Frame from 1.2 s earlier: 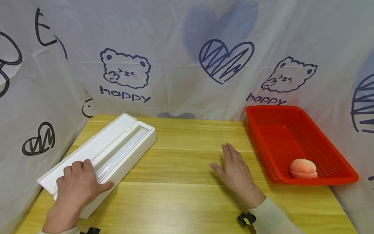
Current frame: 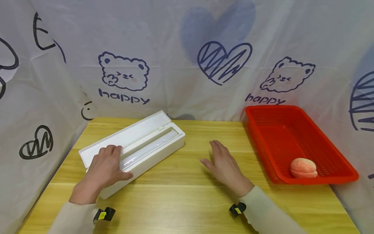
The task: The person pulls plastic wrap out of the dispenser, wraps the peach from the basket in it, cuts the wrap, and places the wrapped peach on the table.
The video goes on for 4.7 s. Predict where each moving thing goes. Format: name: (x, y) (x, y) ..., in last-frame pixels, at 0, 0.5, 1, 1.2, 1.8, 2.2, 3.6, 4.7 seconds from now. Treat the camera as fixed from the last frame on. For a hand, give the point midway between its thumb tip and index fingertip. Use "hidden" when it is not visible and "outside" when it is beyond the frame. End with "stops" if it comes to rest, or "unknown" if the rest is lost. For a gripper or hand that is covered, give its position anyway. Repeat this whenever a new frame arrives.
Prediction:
white plastic wrap dispenser: (136, 156) (138, 155) (139, 156) (139, 156) (152, 151) (161, 147) (191, 134) (194, 130)
left hand: (129, 161) (130, 157) (108, 167) (111, 167) (118, 158) (126, 151) (159, 132) (162, 129)
right hand: (204, 149) (186, 137) (181, 137) (181, 137) (191, 142) (200, 144) (224, 138) (226, 133)

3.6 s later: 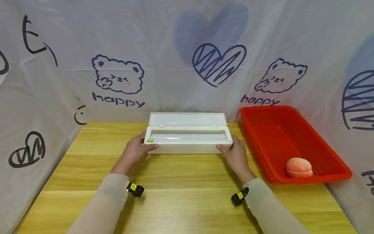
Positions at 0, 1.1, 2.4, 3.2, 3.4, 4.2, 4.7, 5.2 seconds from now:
left hand: (155, 135) (158, 132) (154, 129) (158, 130) (160, 132) (162, 134) (161, 129) (161, 127)
right hand: (220, 139) (222, 135) (222, 134) (225, 128) (222, 127) stops

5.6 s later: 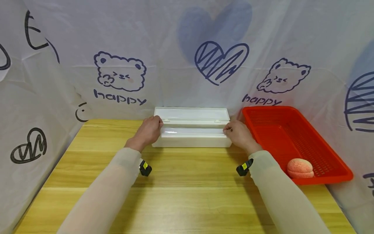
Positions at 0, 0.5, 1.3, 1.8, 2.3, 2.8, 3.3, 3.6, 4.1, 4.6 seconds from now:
clear plastic wrap sheet: (192, 129) (192, 128) (193, 127) (194, 124) (196, 118) (196, 116) (197, 113) (199, 112) (201, 111) (202, 117)
left hand: (162, 124) (161, 123) (163, 127) (162, 118) (161, 109) (159, 104) (158, 98) (157, 97) (153, 96) (147, 111)
right hand: (221, 130) (222, 125) (223, 123) (227, 117) (232, 109) (236, 102) (242, 96) (246, 93) (257, 91) (267, 101)

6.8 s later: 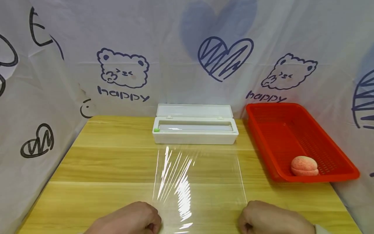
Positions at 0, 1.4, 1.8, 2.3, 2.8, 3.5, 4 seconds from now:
left hand: (151, 227) (154, 223) (157, 220) (163, 208) (163, 206) (166, 192) (169, 187)

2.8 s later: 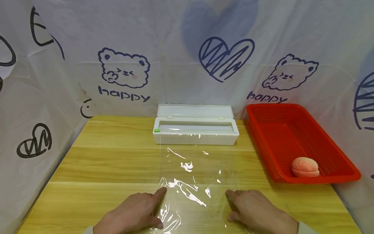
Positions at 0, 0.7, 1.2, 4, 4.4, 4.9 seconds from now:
pink peach: (305, 167) (305, 167) (305, 167) (296, 154) (287, 134) (255, 136)
left hand: (164, 206) (166, 192) (169, 187) (165, 193) stops
right hand: (226, 206) (223, 183) (236, 163) (292, 147) (279, 133) (249, 135)

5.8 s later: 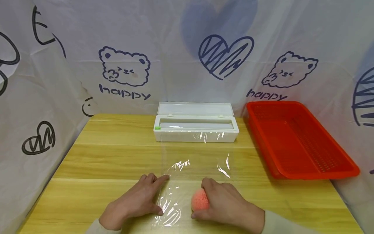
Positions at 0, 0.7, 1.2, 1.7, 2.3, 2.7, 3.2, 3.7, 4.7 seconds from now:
clear plastic wrap sheet: (199, 179) (199, 179) (199, 179) (199, 179) (199, 179) (199, 178) (199, 179) (199, 178) (198, 168)
left hand: (166, 190) (166, 190) (166, 190) (169, 191) (180, 218) (181, 214) (181, 217) (182, 210) (193, 197)

